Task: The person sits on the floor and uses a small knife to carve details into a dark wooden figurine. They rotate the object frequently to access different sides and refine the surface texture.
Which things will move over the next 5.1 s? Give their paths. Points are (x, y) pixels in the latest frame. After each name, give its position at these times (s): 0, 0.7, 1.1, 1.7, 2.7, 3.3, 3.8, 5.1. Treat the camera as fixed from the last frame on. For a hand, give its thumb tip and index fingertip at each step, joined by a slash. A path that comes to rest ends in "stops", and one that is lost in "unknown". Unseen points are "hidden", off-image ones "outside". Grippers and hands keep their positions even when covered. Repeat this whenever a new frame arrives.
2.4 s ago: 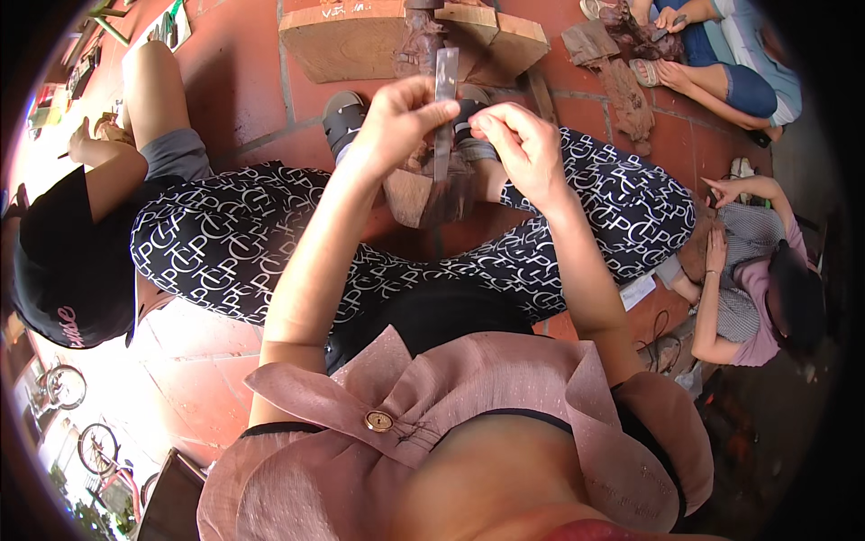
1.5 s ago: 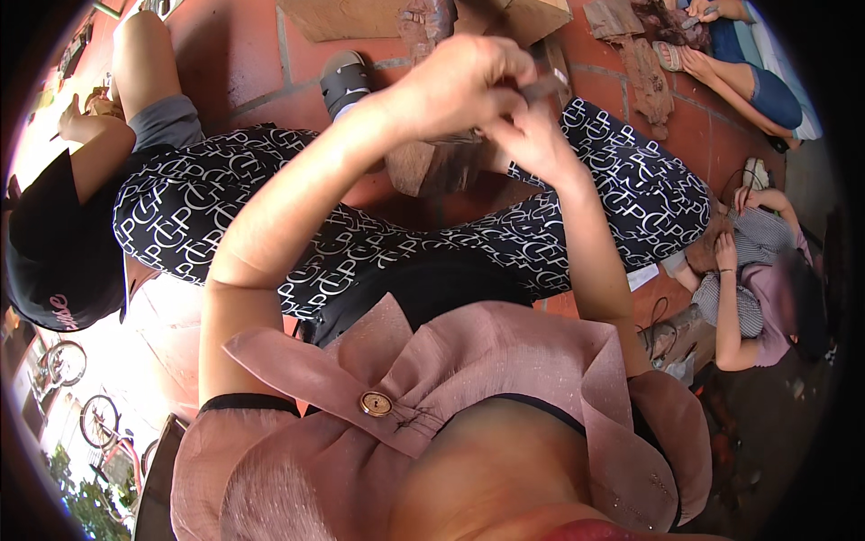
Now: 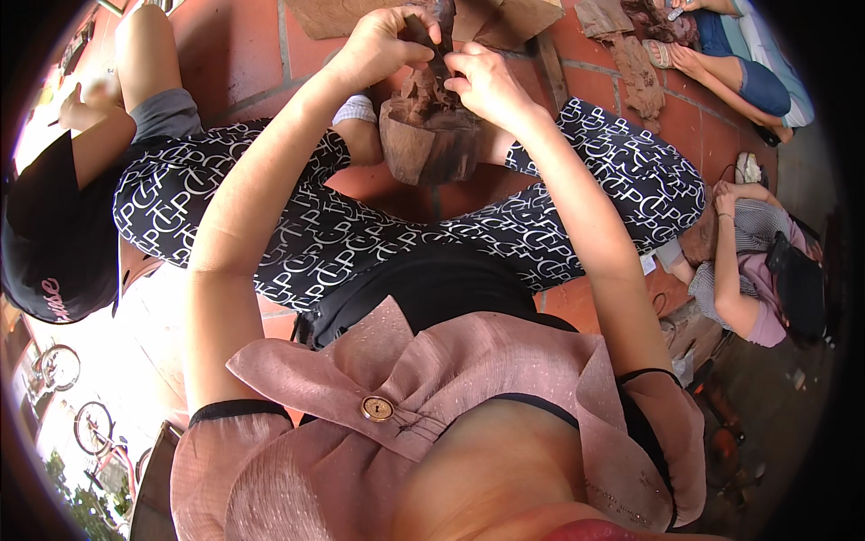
flat metal carving knife: (435, 49) (432, 61) (430, 63) (483, 50) (474, 54) (466, 51) (463, 49) (465, 39)
left hand: (428, 50)/(434, 39) (422, 60)/(427, 51) (425, 61)/(428, 53) (484, 41)/(494, 33) (476, 44)/(483, 35) (471, 44)/(475, 33) (466, 41)/(471, 28) (481, 24)/(471, 15)
right hand: (447, 80)/(447, 66) (447, 82)/(443, 68) (448, 83)/(444, 70) (450, 82)/(467, 82) (449, 87)/(466, 85) (451, 84)/(460, 76) (451, 84)/(460, 76) (451, 65)/(463, 61)

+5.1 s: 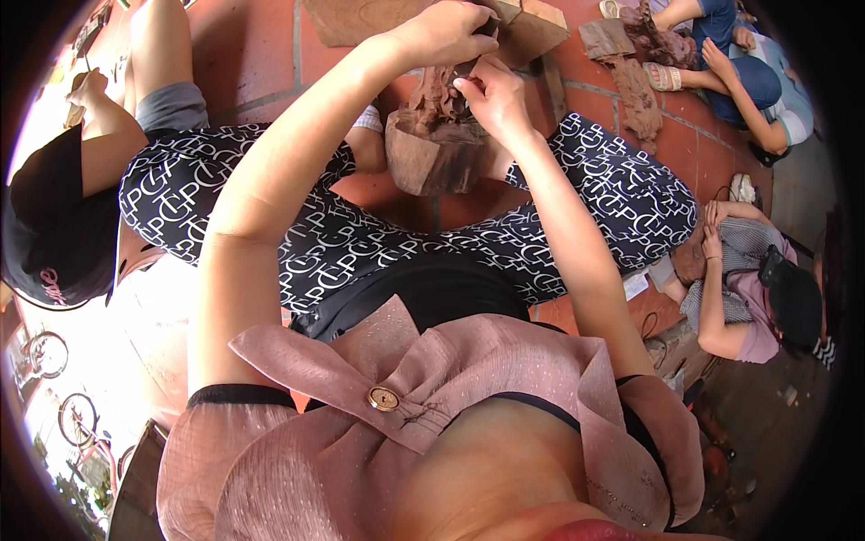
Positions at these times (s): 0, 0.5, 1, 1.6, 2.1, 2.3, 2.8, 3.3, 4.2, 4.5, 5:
flat metal carving knife: (474, 57) (487, 42) (478, 69) (460, 81) (436, 160) (433, 152) (434, 159) (435, 158) (425, 159) stops
left hand: (491, 43)/(482, 34) (503, 38)/(485, 26) (491, 63)/(483, 55) (466, 91)/(470, 78) (450, 192)/(448, 178) (443, 190)/(448, 179) (445, 190)/(455, 177) (446, 190)/(455, 176) (436, 188)/(442, 174) (432, 184)/(436, 170) (438, 187)/(443, 173)
right hand: (460, 82)/(471, 78) (468, 71)/(477, 66) (455, 95)/(465, 89) (445, 112)/(452, 94) (423, 154)/(429, 135) (426, 153)/(434, 133) (424, 160)/(431, 142) (425, 156)/(432, 140) stops

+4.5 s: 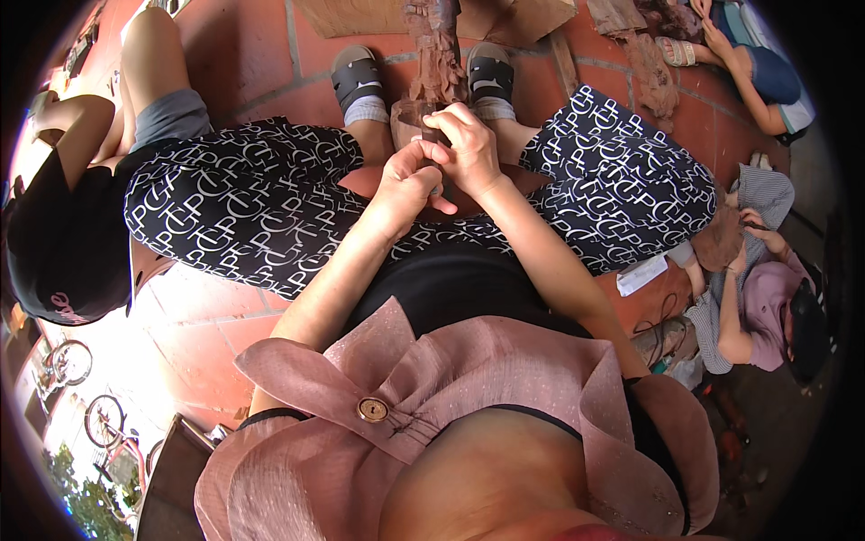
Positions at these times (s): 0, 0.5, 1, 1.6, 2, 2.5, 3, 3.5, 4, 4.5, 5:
flat metal carving knife: (430, 143) (434, 144) (431, 145) (434, 141) (446, 147) (445, 140) (446, 143) (447, 139) (448, 142) (451, 142) (458, 137)
left hand: (442, 171)/(446, 157) (448, 174)/(453, 159) (443, 172)/(447, 157) (445, 169)/(449, 154) (459, 179)/(464, 164) (452, 174)/(461, 162) (453, 171)/(462, 162) (453, 166)/(462, 158) (449, 171)/(457, 169) (458, 171)/(463, 171) (471, 162)/(472, 162)

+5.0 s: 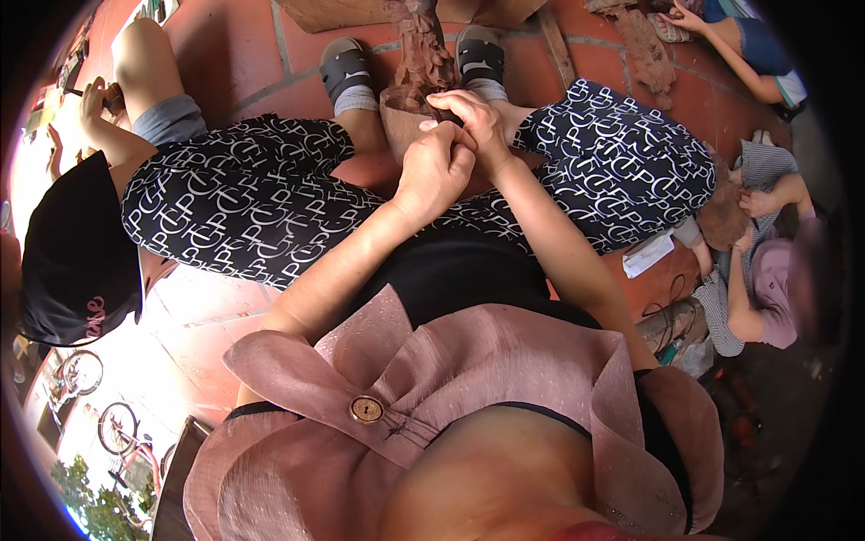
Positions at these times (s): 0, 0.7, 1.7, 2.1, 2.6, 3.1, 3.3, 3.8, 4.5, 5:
flat metal carving knife: (449, 123) (450, 126) (457, 127) (454, 121) (458, 117) (455, 114) (458, 116) (456, 117) (460, 78) (462, 51)
left hand: (462, 148)/(465, 148) (464, 167)/(460, 158) (475, 172)/(463, 157) (478, 161)/(465, 151) (488, 160)/(470, 143) (486, 153)/(476, 135) (484, 156)/(474, 141) (483, 157)/(477, 139) (455, 148)/(446, 140) (475, 26)/(456, 23)
right hand: (431, 124)/(435, 103) (433, 126)/(438, 106) (438, 126)/(446, 108) (429, 121)/(444, 106) (432, 113)/(446, 100) (433, 113)/(446, 105) (432, 110)/(445, 100) (430, 118)/(443, 108) (439, 126)/(430, 112) (440, 67)/(449, 63)

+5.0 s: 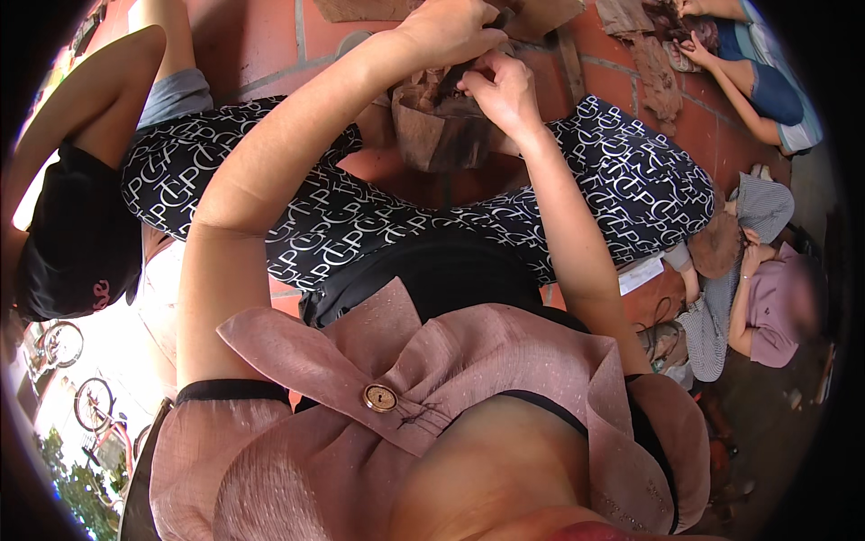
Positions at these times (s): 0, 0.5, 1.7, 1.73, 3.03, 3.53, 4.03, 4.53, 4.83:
flat metal carving knife: (481, 57) (489, 59) (446, 67) (445, 66) (444, 58) (440, 54) (459, 55) (446, 54) (445, 59)
left hand: (498, 34)/(479, 29) (504, 56)/(490, 44) (459, 47)/(438, 56) (459, 47)/(439, 57) (447, 70)/(451, 61) (440, 68)/(440, 59) (473, 50)/(459, 60) (457, 44)/(441, 53) (450, 43)/(436, 53)
right hand: (458, 70)/(466, 67) (452, 88)/(463, 77) (436, 95)/(445, 76) (436, 95)/(445, 76) (434, 98)/(449, 87) (432, 95)/(443, 87) (443, 96)/(456, 90) (433, 95)/(442, 85) (433, 97)/(443, 88)

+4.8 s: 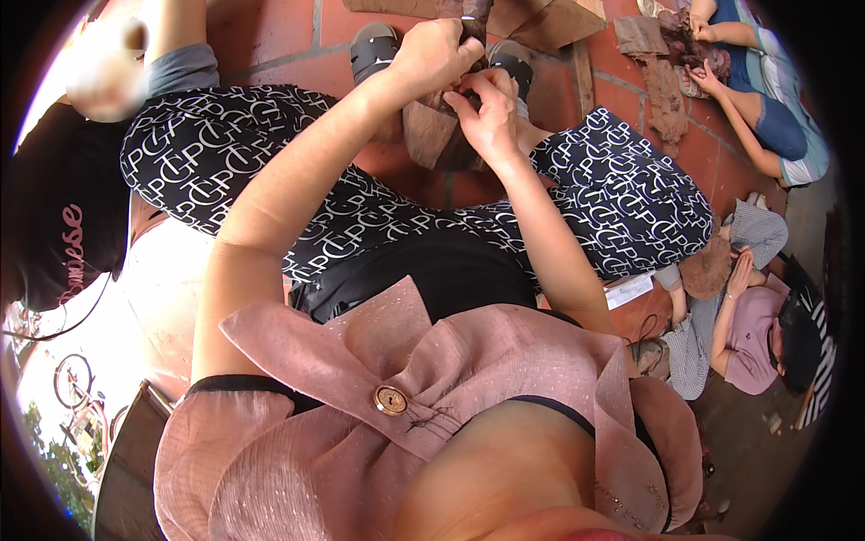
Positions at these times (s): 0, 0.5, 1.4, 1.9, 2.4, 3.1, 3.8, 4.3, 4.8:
flat metal carving knife: (465, 60) (465, 52) (473, 60) (479, 59) (421, 26) (420, 63) (458, 71) (457, 70) (453, 92)
left hand: (472, 44)/(456, 52) (473, 44)/(458, 49) (486, 49)/(467, 53) (493, 55)/(479, 52) (436, 39)/(434, 39) (425, 71)/(434, 72) (457, 79)/(465, 78) (449, 85)/(459, 81) (438, 108)/(458, 104)
right hand: (448, 96)/(458, 88) (444, 94)/(456, 88) (459, 92)/(469, 87) (459, 94)/(473, 90) (513, 68)/(514, 65) (506, 78)/(506, 75) (450, 92)/(456, 80) (441, 100)/(447, 90) (445, 102)/(450, 98)

